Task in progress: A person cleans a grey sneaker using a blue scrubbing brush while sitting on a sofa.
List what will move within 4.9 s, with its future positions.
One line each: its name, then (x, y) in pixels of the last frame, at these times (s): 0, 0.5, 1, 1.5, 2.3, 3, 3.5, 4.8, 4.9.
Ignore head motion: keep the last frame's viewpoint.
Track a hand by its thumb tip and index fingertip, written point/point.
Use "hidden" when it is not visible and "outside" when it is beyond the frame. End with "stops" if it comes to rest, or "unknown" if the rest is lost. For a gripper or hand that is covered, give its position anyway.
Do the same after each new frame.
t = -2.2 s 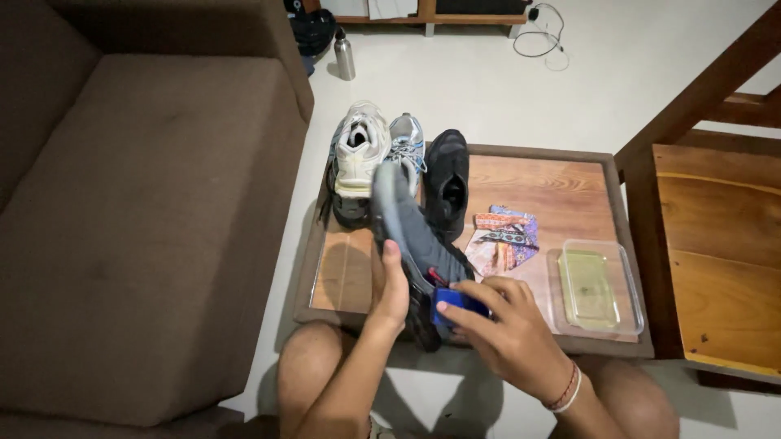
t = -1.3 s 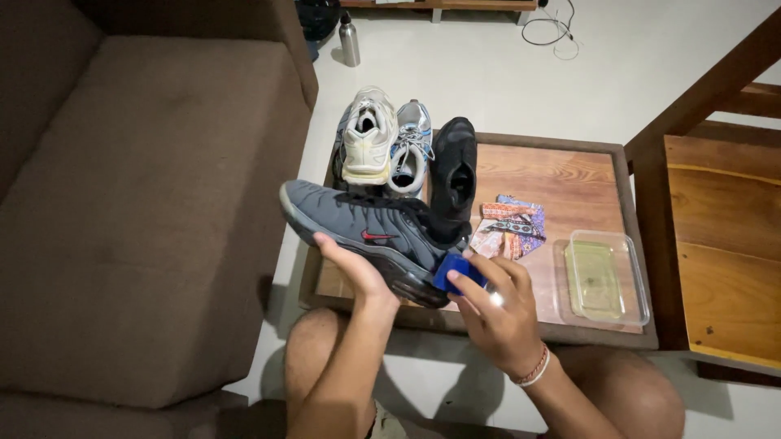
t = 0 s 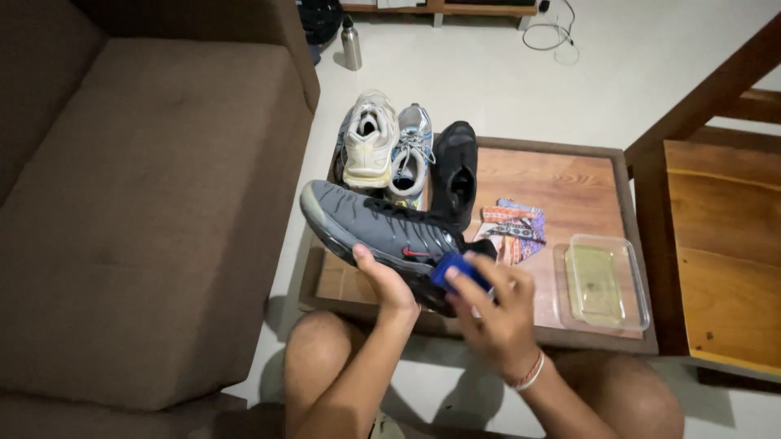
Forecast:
grey sneaker with red logo: (393, 240) (406, 247) (428, 252) (446, 257) (449, 282) (464, 297) (476, 308) (467, 302) (475, 308)
blue scrubbing brush: (459, 274) (468, 270) (475, 273) (482, 273) (622, 262) (570, 261) (503, 268) (492, 268) (507, 250)
left hand: (356, 251)/(374, 226) (391, 264)/(390, 241) (418, 269)/(392, 227) (436, 275)/(428, 227) (416, 264)/(435, 253) (439, 258)/(453, 251) (453, 268)/(463, 246) (435, 254)/(449, 227) (441, 255)/(460, 232)
right hand: (454, 289)/(452, 273) (462, 288)/(463, 269) (467, 289)/(471, 264) (475, 289)/(480, 265) (607, 264)/(633, 245) (558, 276)/(572, 252) (493, 287)/(497, 257) (489, 285)/(487, 262) (501, 274)/(507, 245)

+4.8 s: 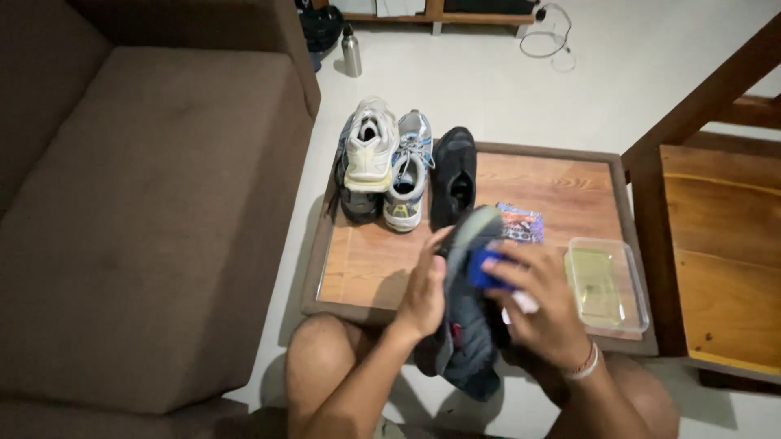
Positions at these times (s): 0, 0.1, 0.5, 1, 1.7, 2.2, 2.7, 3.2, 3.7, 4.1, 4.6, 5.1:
grey sneaker with red logo: (469, 305) (476, 311) (474, 305) (453, 287) (453, 282) (465, 295) (463, 310) (460, 296) (467, 300) (465, 295) (458, 291) (440, 269)
blue scrubbing brush: (493, 271) (507, 253) (502, 250) (473, 296) (599, 276) (567, 265) (472, 287) (468, 301) (496, 266) (486, 275) (483, 275) (477, 287)
left hand: (436, 258)/(450, 232) (442, 259)/(460, 236) (440, 256)/(455, 229) (417, 248)/(427, 221) (423, 232)/(423, 223) (429, 241)/(432, 239) (422, 255)/(463, 244) (429, 253)/(440, 233) (439, 258)/(439, 230) (432, 261)/(423, 229) (420, 253)/(425, 226) (401, 248)/(404, 221)
right hand: (490, 288)/(487, 265) (501, 276)/(507, 247) (497, 270)/(504, 245) (469, 316)/(463, 289) (590, 282)/(602, 260) (558, 282)/(574, 253) (473, 301)/(467, 279) (472, 315)/(461, 294) (493, 285)/(496, 253) (481, 294)/(482, 264) (481, 289)/(475, 265) (471, 299)/(466, 276)

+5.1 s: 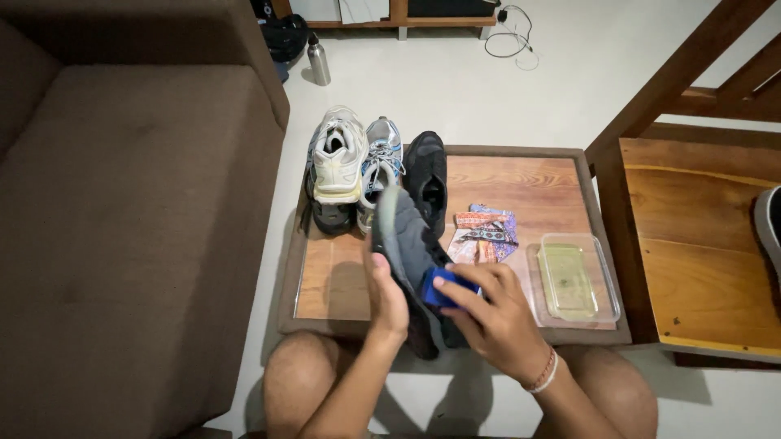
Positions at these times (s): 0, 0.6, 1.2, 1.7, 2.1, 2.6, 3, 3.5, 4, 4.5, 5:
grey sneaker with red logo: (415, 273) (364, 251) (396, 262) (414, 274) (443, 318) (442, 311) (442, 308) (426, 304) (398, 284) (410, 290) (408, 287)
blue scrubbing brush: (449, 290) (441, 314) (570, 270) (571, 241) (458, 261) (464, 248) (482, 230) (463, 264) (451, 295) (453, 269) (450, 274)
left hand: (374, 255)/(377, 227) (302, 257)/(327, 220) (344, 250)/(361, 228) (369, 257)/(383, 238) (408, 272)/(442, 258) (413, 249)/(442, 244) (408, 254)/(437, 252) (381, 250)/(424, 244) (367, 247)/(410, 231) (336, 281)/(368, 257) (297, 307)/(325, 276)
right hand: (445, 302)/(438, 280) (442, 321)/(429, 309) (563, 278)/(571, 257) (563, 252)/(578, 226) (460, 278)/(454, 264) (461, 265)/(456, 244) (478, 248)/(482, 227) (462, 284)/(465, 262) (457, 316)/(445, 295) (453, 294)/(447, 269) (454, 294)/(445, 270)

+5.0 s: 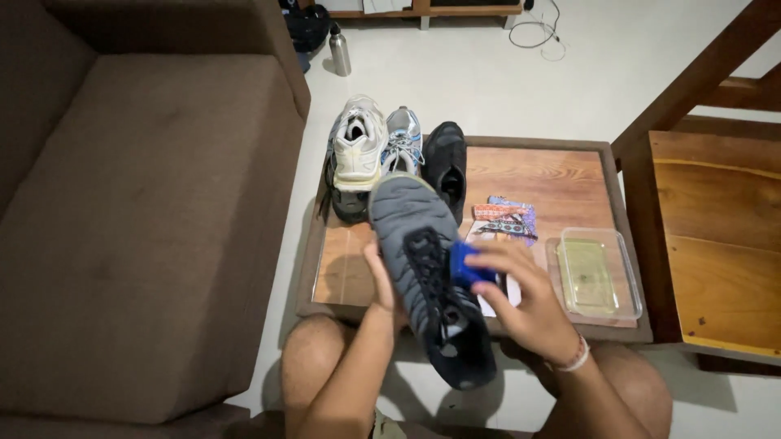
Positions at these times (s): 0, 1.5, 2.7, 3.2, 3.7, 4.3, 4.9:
grey sneaker with red logo: (427, 278) (422, 276) (445, 292) (444, 295) (415, 279) (390, 260) (386, 261)
blue scrubbing brush: (472, 265) (572, 252) (462, 261) (455, 263) (437, 283) (438, 312) (426, 293)
left hand: (319, 293)/(345, 265) (381, 232)/(399, 244) (425, 275)/(414, 237) (414, 259)/(417, 232) (385, 260)/(408, 246) (334, 246)/(370, 220) (332, 224)/(354, 225)
right hand: (475, 284)/(467, 261) (559, 260)/(575, 237) (453, 278)/(454, 250) (449, 279)/(444, 254) (437, 295)/(426, 278) (436, 326)/(421, 315) (422, 306)/(409, 297)

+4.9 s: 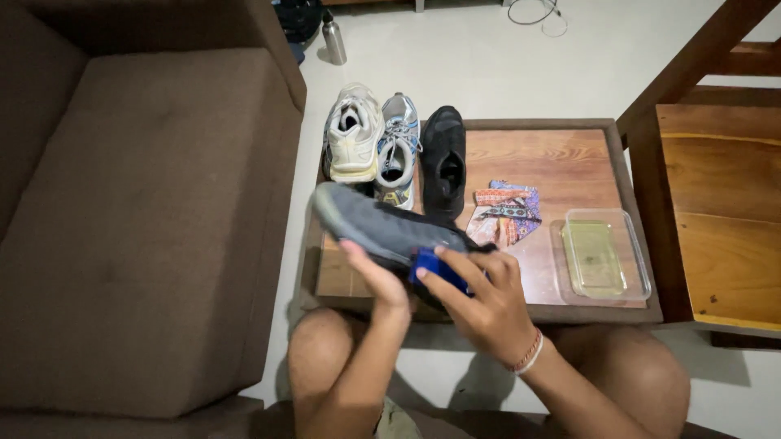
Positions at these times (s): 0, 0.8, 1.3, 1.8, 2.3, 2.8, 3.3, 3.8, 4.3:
grey sneaker with red logo: (397, 241) (408, 250) (417, 250) (398, 238) (372, 229) (390, 241) (389, 245) (379, 241) (392, 252)
blue scrubbing brush: (438, 271) (450, 274) (446, 263) (445, 280) (451, 283) (607, 244) (475, 288) (453, 263) (495, 254)
left hand: (341, 206)/(363, 209) (370, 250)/(404, 226) (402, 236)/(413, 219) (331, 202)/(361, 209) (297, 216)/(326, 196) (310, 215)/(342, 192) (315, 238)/(341, 214) stops
right hand: (434, 284)/(421, 275) (450, 289)/(436, 276) (444, 280)/(433, 267) (444, 299)/(432, 287) (453, 299)/(438, 291) (595, 254)/(609, 229) (470, 304)/(481, 284) (453, 276)/(452, 264) (484, 277)/(492, 255)

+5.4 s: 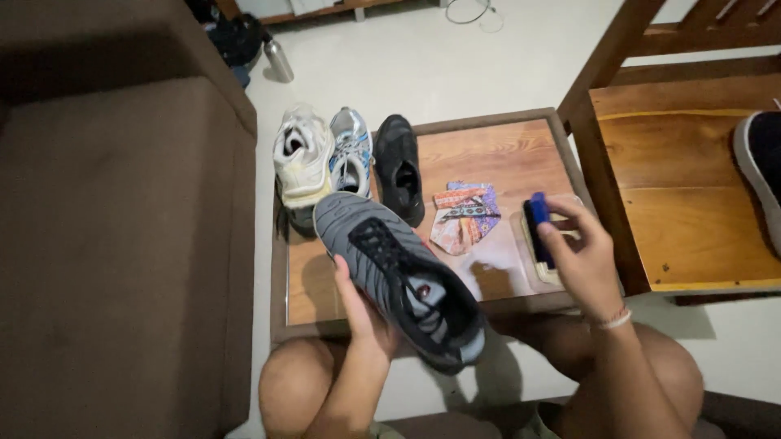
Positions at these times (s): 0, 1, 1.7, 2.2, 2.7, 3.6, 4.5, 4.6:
grey sneaker with red logo: (397, 278) (438, 275) (441, 272) (427, 246) (421, 244) (424, 251) (431, 256) (432, 259)
blue scrubbing brush: (539, 227) (474, 233) (461, 224) (450, 251) (460, 224) (471, 210) (469, 228) (469, 226)
left hand: (334, 249)/(383, 231) (435, 340)/(409, 235) (455, 296)/(413, 257) (409, 260)/(396, 231) (396, 253)/(397, 228) (394, 269)/(395, 233) (405, 278)/(397, 231) (409, 285)/(399, 232)
right hand: (538, 224)/(545, 202) (473, 249)/(475, 228) (459, 237)/(462, 218) (448, 273)/(436, 251) (454, 239)/(446, 213) (463, 227)/(464, 200) (462, 247)/(461, 218) (465, 242)/(459, 222)

